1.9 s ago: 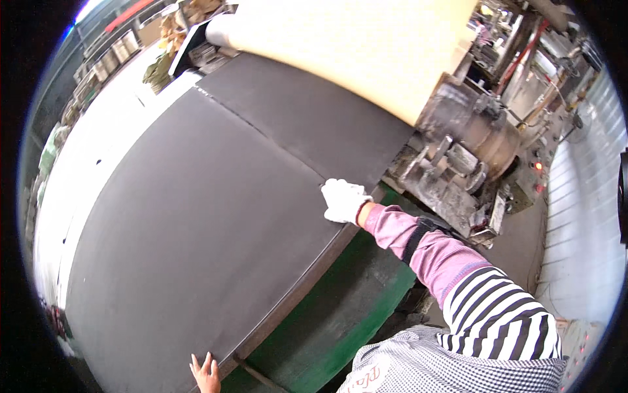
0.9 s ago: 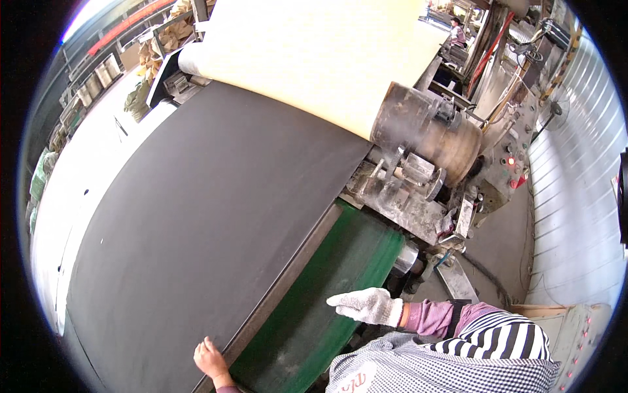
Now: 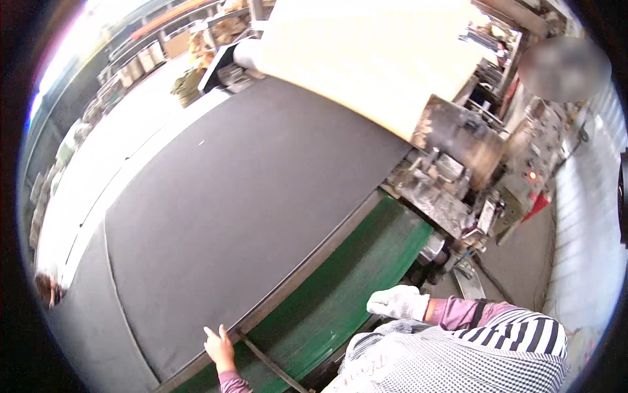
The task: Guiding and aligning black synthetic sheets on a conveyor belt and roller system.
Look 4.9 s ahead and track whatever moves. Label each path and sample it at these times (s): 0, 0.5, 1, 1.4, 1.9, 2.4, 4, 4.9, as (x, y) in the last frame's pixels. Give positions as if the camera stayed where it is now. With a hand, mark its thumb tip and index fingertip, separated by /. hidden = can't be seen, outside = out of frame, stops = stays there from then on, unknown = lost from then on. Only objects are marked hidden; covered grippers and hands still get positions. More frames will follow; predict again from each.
black synthetic sheet: (235, 201) (254, 201) (344, 128) (344, 128) (344, 128) (344, 128) hidden hidden
black synthetic sheet: (93, 319) (93, 319) (133, 308) (142, 277) (164, 258) (281, 170) (257, 189) (268, 190)
left hand: (221, 329)/(205, 326) (285, 290)/(267, 285) (211, 337)/(192, 337) (227, 322)/(213, 323) (221, 328)/(219, 334) (225, 333)/(221, 332) (224, 323)/(218, 316) (287, 283)/(267, 276)
right hand: (373, 310)/(372, 308) (373, 316)/(376, 315) (292, 285)/(282, 276) (268, 275)/(265, 268) (333, 210)/(328, 207) (363, 202)/(359, 183) (400, 312)/(404, 313) (396, 291)/(398, 289)

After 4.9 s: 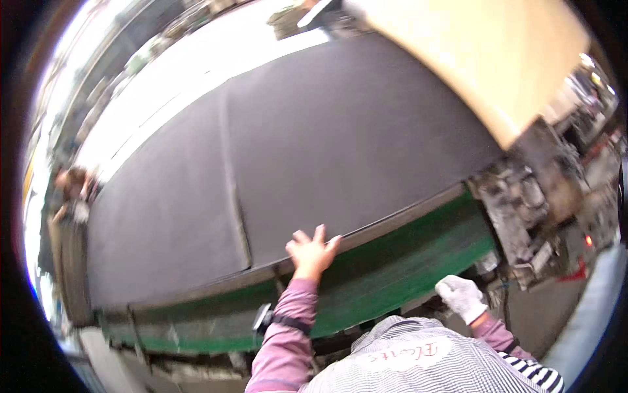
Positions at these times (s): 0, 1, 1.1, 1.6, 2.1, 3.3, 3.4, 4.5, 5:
black synthetic sheet: (343, 142) (405, 113) (405, 113) (405, 113) hidden hidden hidden hidden hidden
black synthetic sheet: (162, 206) (262, 172) (288, 155) (361, 128) (344, 135) (293, 167) (274, 177) (324, 135) (324, 135)
black synthetic sheet: hidden hidden hidden hidden hidden (99, 263) (99, 263) (197, 200) (192, 215)
left hand: (332, 241)/(314, 228) (233, 276)/(230, 275) (238, 276)/(235, 273) (269, 266)/(265, 266) (310, 240)/(305, 229) (244, 266)/(241, 272) (272, 259)/(263, 266) (268, 257)/(261, 253) (229, 271)/(226, 278)
right hand: (436, 286)/(437, 286) (399, 189)/(399, 188) (408, 188)/(411, 181) (442, 168)/(444, 162) (403, 285)/(398, 276) (448, 360)/(450, 360) (454, 353)/(456, 353) (327, 226)/(326, 220) (412, 194)/(403, 181)

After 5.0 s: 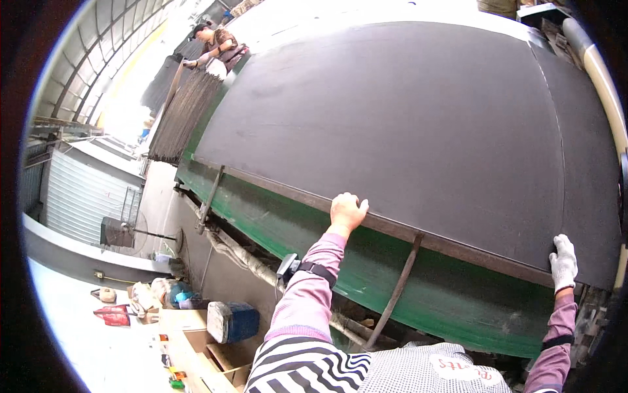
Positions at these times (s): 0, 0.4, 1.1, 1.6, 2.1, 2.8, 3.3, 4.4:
black synthetic sheet: (392, 133) (539, 147) (544, 162) (531, 150) (512, 159) (526, 159) (545, 165) (545, 165)
black synthetic sheet: hidden hidden hidden hidden (238, 104) (238, 104) (353, 114) (578, 169)
left hand: (366, 202)/(356, 206) (377, 215)/(375, 211) (470, 228)/(467, 208) (430, 229)/(421, 204) (417, 222)/(408, 204) (462, 230)/(459, 213) (373, 204)/(358, 190) (394, 224)/(395, 219)
right hand: (555, 258)/(557, 240) (576, 259)/(578, 242) (492, 357)/(495, 347) outside outside outside (497, 377)/(499, 377) (583, 245)/(582, 246)

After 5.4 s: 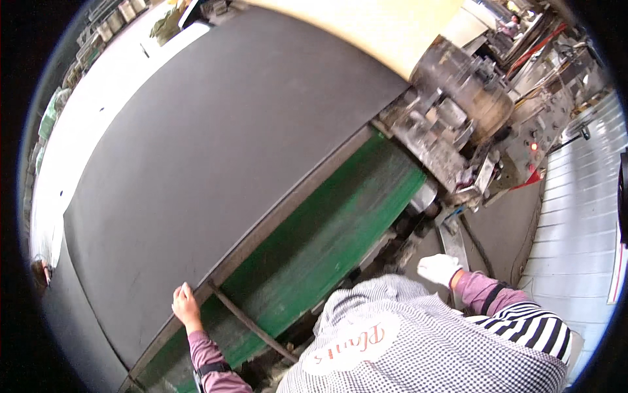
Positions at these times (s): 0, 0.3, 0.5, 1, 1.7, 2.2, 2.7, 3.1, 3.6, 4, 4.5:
black synthetic sheet: (216, 157) (198, 193) (193, 212) (195, 203) (202, 149) (183, 111) (183, 111) (183, 111) hidden hidden hidden
black synthetic sheet: (77, 329) (77, 329) (77, 329) (77, 329) (77, 329) (117, 240) (106, 261) (189, 124) (223, 122) (219, 133) (180, 170)
left hand: (187, 286)/(186, 287) (218, 257)/(212, 254) (213, 262)/(209, 252) (197, 284)/(192, 274) (254, 229)/(236, 233) (170, 294)/(171, 298) (189, 299)/(186, 306) (202, 288)/(197, 282) (257, 228)/(240, 223) (194, 284)/(186, 281) (236, 247)/(216, 249)
right hand: (419, 272)/(421, 269) (431, 301)/(434, 298) (432, 299)/(434, 296) (347, 315)/(338, 311) (351, 298)/(343, 293) (235, 213)/(233, 202) (306, 141)/(310, 145) (331, 136)/(330, 116) (336, 234)/(328, 224) (407, 271)/(411, 268) (421, 291)/(424, 290)

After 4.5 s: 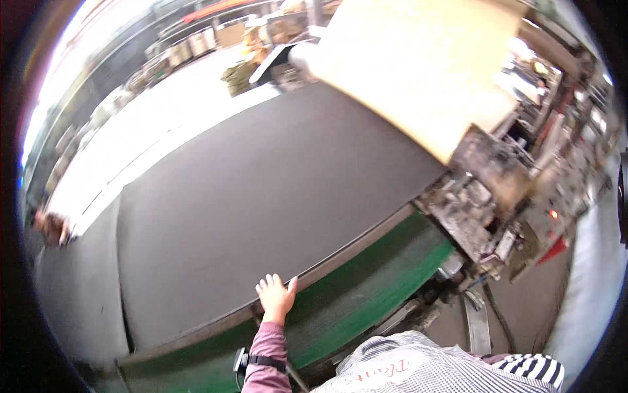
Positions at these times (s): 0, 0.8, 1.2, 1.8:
black synthetic sheet: (270, 201) (316, 188) stops
black synthetic sheet with holes: (83, 295) (83, 295) (152, 255) (190, 234)
left hand: (295, 279)/(275, 277) (299, 271)/(285, 275) (219, 291)/(214, 288) (272, 282)/(267, 280)
right hand: (445, 354)/(448, 354) (443, 364)/(445, 364) (466, 319)/(470, 319) (312, 249)/(311, 241)

